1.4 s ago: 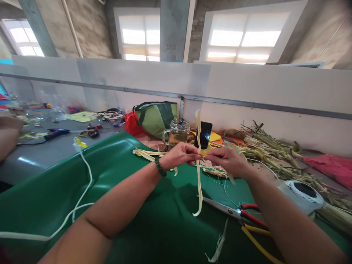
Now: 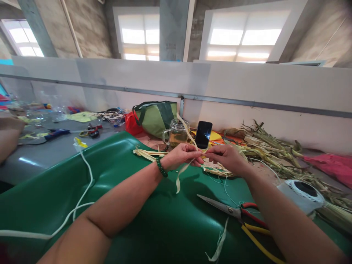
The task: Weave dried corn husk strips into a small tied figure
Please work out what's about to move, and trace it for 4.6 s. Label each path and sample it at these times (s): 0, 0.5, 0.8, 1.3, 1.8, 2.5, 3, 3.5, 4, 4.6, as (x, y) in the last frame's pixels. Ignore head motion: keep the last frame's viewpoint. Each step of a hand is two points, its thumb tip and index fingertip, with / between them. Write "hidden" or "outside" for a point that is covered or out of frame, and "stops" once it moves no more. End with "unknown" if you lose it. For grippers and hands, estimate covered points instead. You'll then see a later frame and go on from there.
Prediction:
pale corn husk strip bundle: (199, 153) (197, 158) (194, 146) (200, 149) (198, 140) (197, 148) (204, 153) (202, 152) (197, 147) (200, 146)
left hand: (207, 154)/(202, 157) (198, 166)/(198, 170) (198, 146)/(198, 148) (208, 154)/(208, 149) (201, 142)/(204, 140) (205, 152)/(206, 149) (209, 155)/(210, 155) (206, 152)/(206, 149) (200, 145)/(200, 141) (204, 149)/(202, 147)
right hand: (205, 155)/(205, 159) (209, 153)/(201, 154) (205, 152)/(204, 155) (200, 152)/(200, 158) (203, 150)/(203, 151) (195, 160)/(191, 163) (204, 149)/(208, 154) (212, 140)/(211, 152) (203, 154)/(199, 151) (199, 152)/(201, 154)

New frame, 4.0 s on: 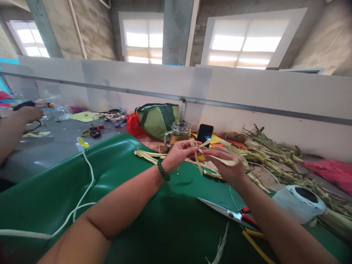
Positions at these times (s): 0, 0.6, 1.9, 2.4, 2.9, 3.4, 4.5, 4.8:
pale corn husk strip bundle: (199, 150) (202, 149) (202, 150) (200, 149) (203, 152) (202, 153) (202, 156) (202, 156)
left hand: (202, 148)/(202, 144) (205, 152)/(204, 149) (209, 152)/(205, 156) (206, 149)/(202, 149) (209, 154)/(200, 152) (206, 155)/(203, 148) (202, 160)/(201, 137) (203, 160)/(200, 136)
right hand: (205, 157)/(201, 154) (201, 155)/(203, 156) (213, 150)/(211, 148) (203, 154)/(200, 156) (208, 155)/(210, 156) (205, 157)/(202, 158) (203, 157)/(207, 163) (204, 156)/(205, 160)

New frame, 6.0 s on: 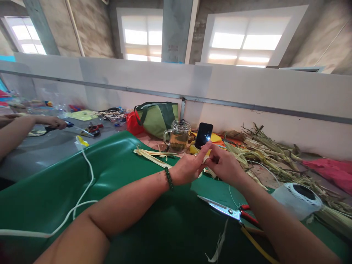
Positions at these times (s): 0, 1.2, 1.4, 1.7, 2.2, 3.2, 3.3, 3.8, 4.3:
pale corn husk strip bundle: (205, 159) (210, 162) (204, 156) (210, 162) (204, 154) (197, 145) (197, 145) (196, 145) (197, 151)
left hand: (205, 164)/(209, 141) (214, 178)/(205, 180) (214, 166)/(210, 169) (215, 169)/(209, 172) (212, 163)/(208, 165) (204, 147)/(201, 147) (201, 144)/(198, 145) (201, 142)/(198, 144) (207, 153)/(204, 156)
right hand: (208, 160)/(204, 157) (225, 138)/(223, 130) (211, 148)/(210, 149) (218, 140)/(219, 146) (210, 151)/(215, 162) (195, 158)/(203, 169) (196, 161)/(204, 172) (204, 152)/(206, 152) (207, 150)/(208, 161)

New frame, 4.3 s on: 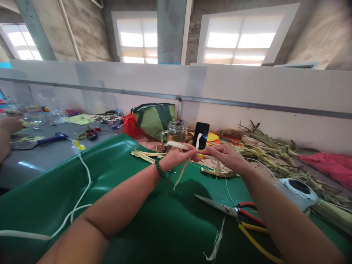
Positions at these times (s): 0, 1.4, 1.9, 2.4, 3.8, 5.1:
pale corn husk strip bundle: (193, 150) (193, 152) (192, 163) (194, 158) (197, 160) (200, 170)
left hand: (203, 153)/(200, 156) (201, 157)/(198, 159) (203, 170)/(199, 169) unknown
right hand: (203, 150)/(205, 160) (200, 152)/(200, 152) (191, 165)/(195, 164) (194, 160)/(196, 165) (196, 158)/(199, 163) (206, 173)/(212, 178)

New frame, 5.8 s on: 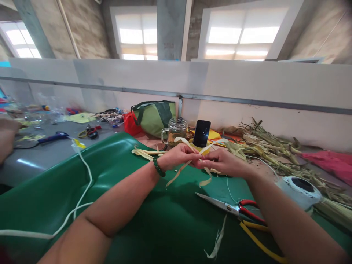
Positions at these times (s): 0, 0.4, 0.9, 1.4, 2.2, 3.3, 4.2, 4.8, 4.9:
pale corn husk strip bundle: (198, 154) (197, 154) (198, 153) (199, 155) (193, 151) (196, 149) (197, 145) (198, 148) (199, 148)
left hand: (206, 157)/(202, 164) (204, 157)/(201, 159) (205, 155)/(201, 160) (207, 163)/(203, 164) (201, 148)/(196, 149) (204, 151)/(201, 153) (201, 152)/(205, 144) (203, 153)/(207, 145) (202, 152)/(206, 149)
right hand: (200, 163)/(211, 172) (199, 167)/(211, 174) (198, 166)/(209, 175) (200, 150)/(208, 162) (191, 162)/(199, 173) (204, 147)/(203, 152) (201, 149)/(201, 157) (203, 143)/(205, 153) (203, 145)/(207, 155)

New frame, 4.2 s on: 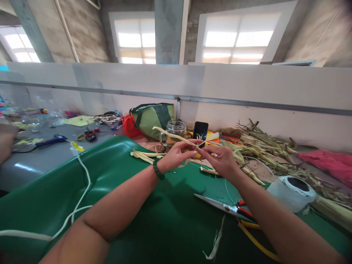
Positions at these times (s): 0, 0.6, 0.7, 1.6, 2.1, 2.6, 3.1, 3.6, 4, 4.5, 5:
pale corn husk strip bundle: (195, 146) (196, 149) (197, 149) (194, 163) (192, 162) (193, 148) (190, 145) (192, 150) (196, 150) (193, 146) (197, 147)
right hand: (198, 150)/(199, 158) (201, 144)/(203, 153) (201, 146)/(205, 156) (196, 161)/(183, 158) (209, 147)/(208, 148) (195, 153)/(195, 155) (196, 154)/(196, 156) (194, 155)/(193, 158) (200, 145)/(206, 153) (200, 153)/(193, 153) (196, 153)/(197, 157)

